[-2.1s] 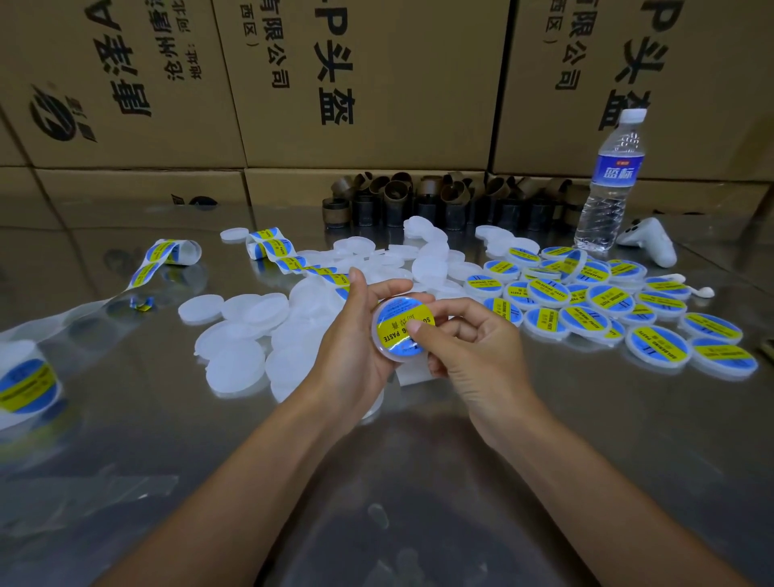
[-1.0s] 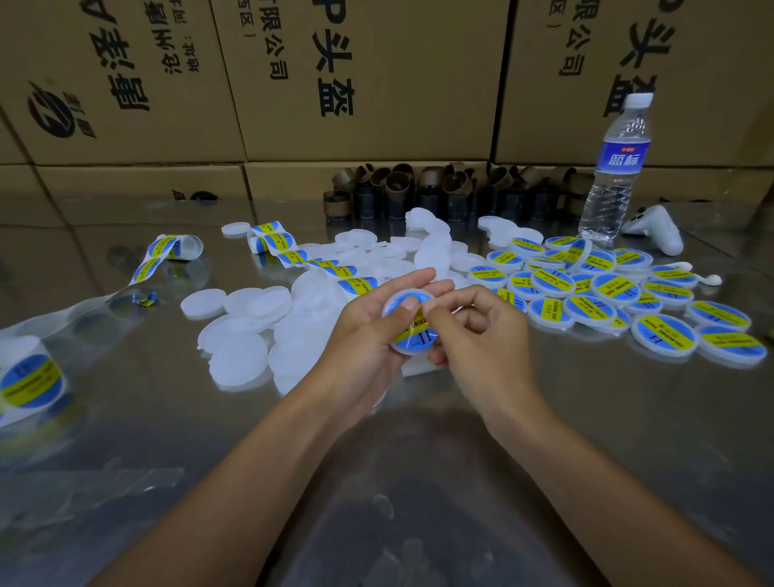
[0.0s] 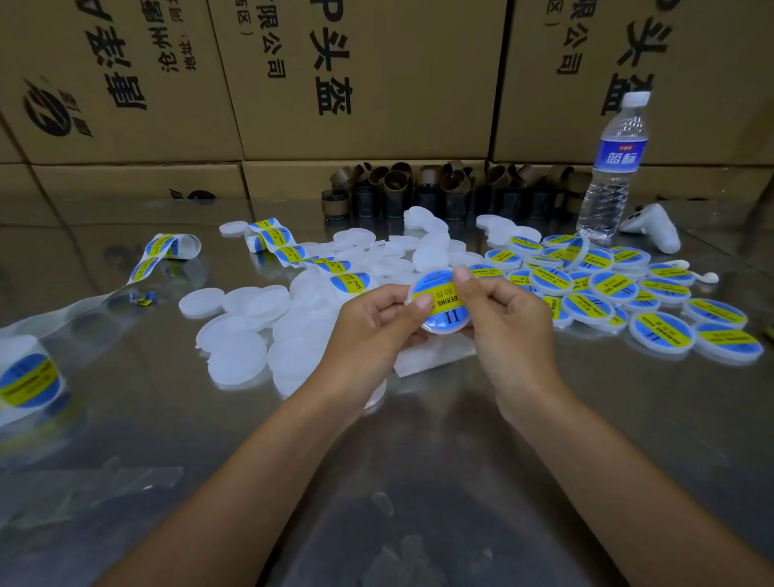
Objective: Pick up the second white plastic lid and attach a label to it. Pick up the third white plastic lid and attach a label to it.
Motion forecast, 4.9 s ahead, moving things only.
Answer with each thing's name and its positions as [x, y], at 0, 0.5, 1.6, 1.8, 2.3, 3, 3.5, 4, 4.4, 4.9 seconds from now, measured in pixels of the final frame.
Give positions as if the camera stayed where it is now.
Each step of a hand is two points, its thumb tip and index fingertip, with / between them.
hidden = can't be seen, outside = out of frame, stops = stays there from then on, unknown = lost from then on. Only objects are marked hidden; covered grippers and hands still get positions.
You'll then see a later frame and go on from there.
white plastic lid: [440, 301] [429, 293] [412, 308] [428, 293] [423, 286] [572, 301] hidden hidden hidden [564, 301]
white plastic lid: hidden hidden hidden hidden hidden hidden hidden hidden [319, 285] [400, 304]
left hand: [428, 297]/[438, 296] [437, 311]/[431, 285] [405, 273]/[423, 288] [409, 280]/[420, 292] [425, 305]/[419, 281] [337, 283]/[340, 277] [344, 325]/[348, 309] [346, 333]/[328, 300] [328, 267]/[317, 250] [379, 263]/[423, 278]
right hand: [453, 268]/[440, 294] [440, 279]/[447, 294] [426, 291]/[427, 294] [445, 278]/[444, 282] [427, 291]/[443, 276] [579, 290]/[599, 286] [571, 286]/[575, 270] [556, 288]/[554, 271] [535, 285]/[533, 270] [425, 293]/[418, 288]

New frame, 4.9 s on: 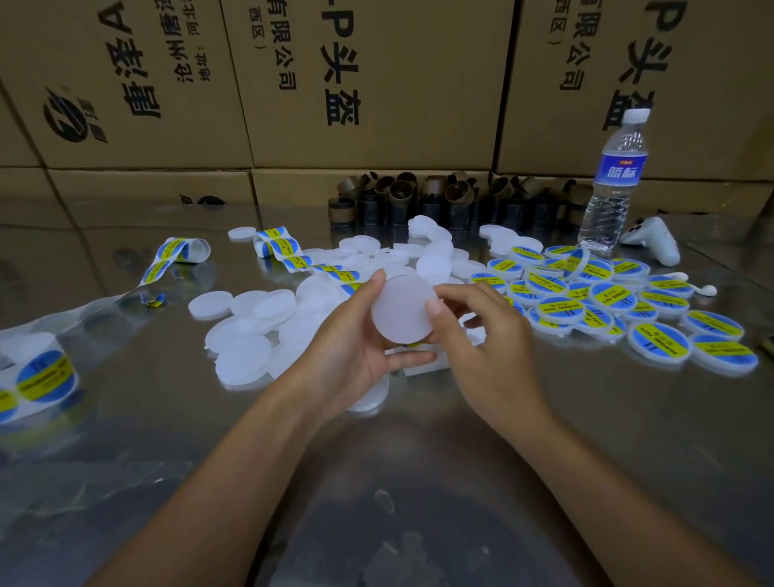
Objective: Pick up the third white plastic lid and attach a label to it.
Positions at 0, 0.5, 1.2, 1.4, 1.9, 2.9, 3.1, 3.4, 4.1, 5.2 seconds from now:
white plastic lid: [404, 309] [383, 304] [347, 307] [345, 313] [368, 328] [371, 331] [363, 327] [358, 320] [344, 305] [390, 323]
strip of blue-yellow labels: [345, 276] [345, 276] [384, 293] [377, 279] [365, 278] [357, 287] [355, 286] [353, 285] [338, 274] [333, 273]
round blue-yellow label: [407, 329] [407, 329] [409, 321] [428, 301] [415, 312] [423, 330] [423, 334] [426, 331] [422, 258] [394, 322]
round blue-yellow label: hidden hidden [389, 297] [403, 281] [395, 282] [409, 301] [407, 304] [402, 305] [392, 308] hidden
left hand: [384, 269]/[427, 285] [390, 274]/[406, 265] [355, 275]/[365, 262] [358, 279]/[367, 278] [396, 296]/[402, 303] [402, 300]/[404, 308] [395, 303]/[396, 309] [395, 299]/[392, 312] [370, 268]/[378, 288] [360, 266]/[412, 292]
right hand: [428, 299]/[421, 294] [440, 289]/[425, 297] [435, 311]/[439, 293] [455, 297]/[461, 285] [440, 314]/[437, 300] [422, 324]/[420, 310] [426, 324]/[422, 318] [436, 320]/[430, 316] [419, 335]/[413, 274] [401, 318]/[411, 312]

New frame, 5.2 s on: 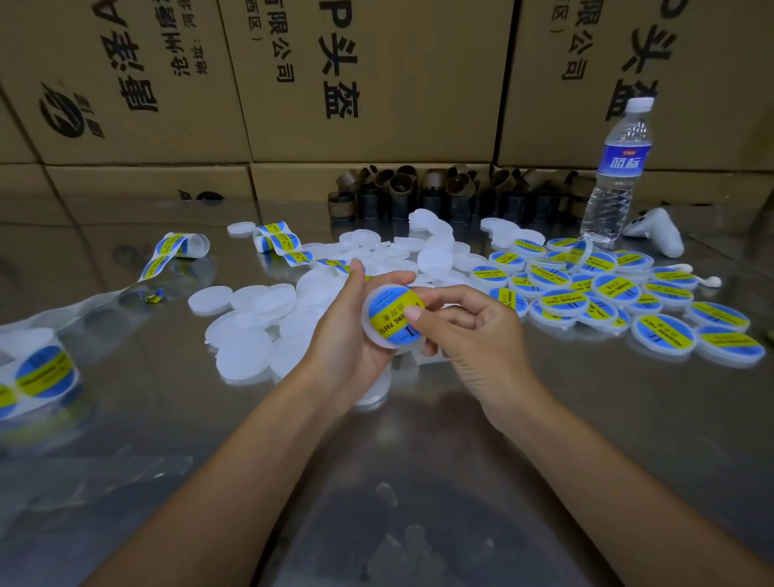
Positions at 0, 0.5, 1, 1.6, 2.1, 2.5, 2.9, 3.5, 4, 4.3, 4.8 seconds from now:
white plastic lid: [392, 316] [396, 317] [401, 318] [402, 319] [404, 321] [404, 317] [419, 312] [413, 308] [419, 300] [421, 301] [420, 293]
round blue-yellow label: [395, 315] [398, 316] [402, 318] [402, 319] [404, 321] [404, 317] [419, 312] [413, 308] [419, 300] [421, 301] [420, 293]
left hand: [360, 259]/[413, 284] [367, 259]/[420, 284] [405, 287]/[426, 282] [414, 298]/[434, 276] [407, 289]/[437, 277] [406, 285]/[437, 275] [428, 300]/[440, 307] [436, 318]/[433, 296] [406, 287]/[425, 289] [407, 287]/[424, 286] [388, 275]/[397, 272]
right hand: [402, 310]/[413, 304] [408, 308]/[418, 305] [410, 307]/[419, 303] [420, 301]/[427, 309] [431, 292]/[434, 309] [423, 289]/[435, 313] [438, 279]/[435, 308] [435, 284]/[434, 293] [416, 300]/[429, 284] [437, 284]/[433, 281] [426, 296]/[436, 271]

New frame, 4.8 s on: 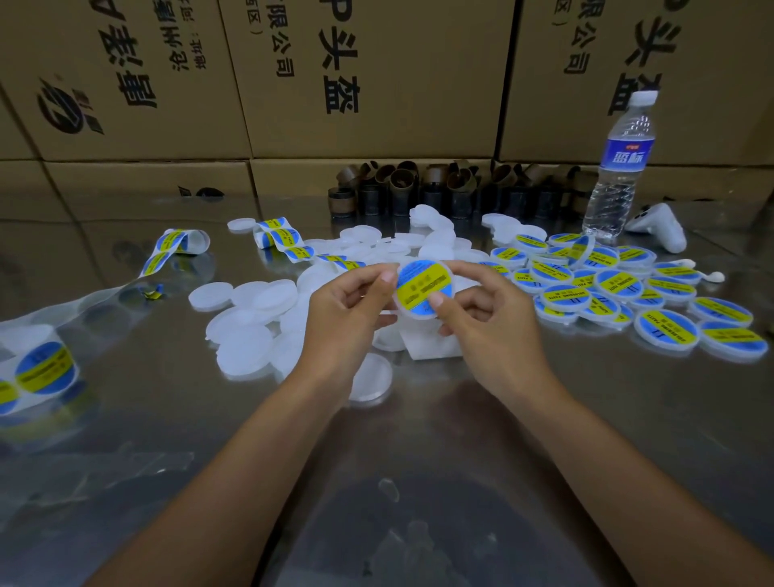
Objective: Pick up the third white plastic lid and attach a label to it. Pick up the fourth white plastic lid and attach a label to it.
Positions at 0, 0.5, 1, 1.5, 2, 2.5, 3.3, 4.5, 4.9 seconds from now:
white plastic lid: [423, 288] [570, 293] [585, 279] stops
white plastic lid: hidden hidden hidden [355, 307] [392, 273] [395, 288] [345, 306] [362, 306] [369, 309]
strip of blue-yellow labels: [333, 260] [333, 260] [333, 260] [333, 260] [333, 260] [333, 260] [346, 265] [353, 262] [355, 267]
round blue-yellow label: [423, 288] [570, 291] [585, 278] stops
round blue-yellow label: hidden [391, 288] [391, 288] [391, 288] hidden hidden [390, 302] [418, 317] [422, 320]
left hand: [389, 271]/[399, 267] [351, 288]/[370, 280] [370, 326]/[372, 311] [357, 297]/[363, 287] [365, 259]/[384, 243] [369, 252]/[409, 258] [358, 280]/[361, 262] [394, 294]/[388, 283] [398, 290]/[403, 281]
right hand: [428, 291]/[438, 266] [593, 292]/[608, 275] [583, 294]/[608, 285] [459, 301]/[441, 287] [431, 289]/[429, 265] [415, 294]/[415, 290] [426, 307]/[418, 321] [427, 306]/[428, 285] [418, 314]/[419, 288]

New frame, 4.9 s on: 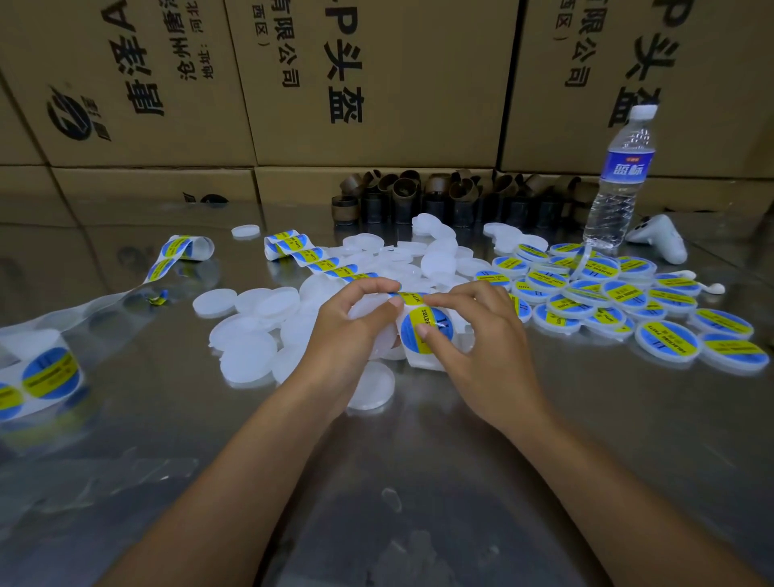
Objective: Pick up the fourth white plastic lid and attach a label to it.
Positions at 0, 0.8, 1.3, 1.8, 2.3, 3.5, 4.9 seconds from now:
white plastic lid: [373, 317] [363, 313] [354, 310] [354, 310] [336, 302] [385, 313] [398, 317]
strip of blue-yellow labels: [360, 277] [352, 274] [347, 274] [359, 278] [363, 283] [335, 275] [335, 275]
round blue-yellow label: [424, 329] [425, 334] [425, 341] [466, 292] [437, 274] [391, 318] [400, 316]
left hand: [401, 299]/[406, 291] [399, 298]/[393, 291] [394, 300]/[381, 298] [395, 300]/[380, 299] [369, 268]/[362, 276] [336, 255]/[406, 275] [411, 294]/[433, 275]
right hand: [421, 323]/[422, 297] [422, 325]/[420, 316] [429, 332]/[423, 328] [467, 304]/[458, 301] [431, 296]/[442, 279] [410, 321]/[407, 319] [409, 311]/[425, 314]

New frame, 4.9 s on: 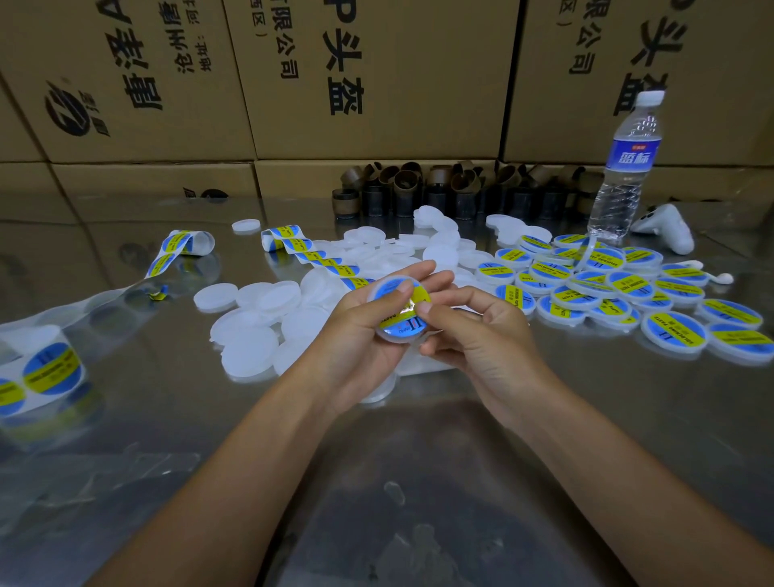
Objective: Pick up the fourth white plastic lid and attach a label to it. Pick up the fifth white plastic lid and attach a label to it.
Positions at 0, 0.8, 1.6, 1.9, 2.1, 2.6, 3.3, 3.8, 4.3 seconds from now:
white plastic lid: [400, 310] [411, 315] [418, 297] [423, 293] [420, 292] [422, 290] [468, 263] [568, 299] [557, 288]
round blue-yellow label: [402, 309] [411, 315] [418, 297] [423, 293] [420, 292] [422, 290] [468, 263] [568, 298] [557, 288]
left hand: [413, 285]/[435, 267] [404, 267]/[448, 270] [438, 310]/[439, 287] [412, 280]/[436, 283] [409, 278]/[433, 281] [398, 267]/[415, 272] [386, 267]/[400, 266] [364, 291]/[380, 298] [406, 352]/[376, 365]
right hand: [411, 303]/[427, 306] [417, 288]/[430, 311] [442, 278]/[440, 288] [444, 278]/[444, 279] [420, 297]/[434, 277] [439, 280]/[438, 268] [476, 274]/[490, 260] [577, 300]/[588, 287] [567, 293]/[572, 279]

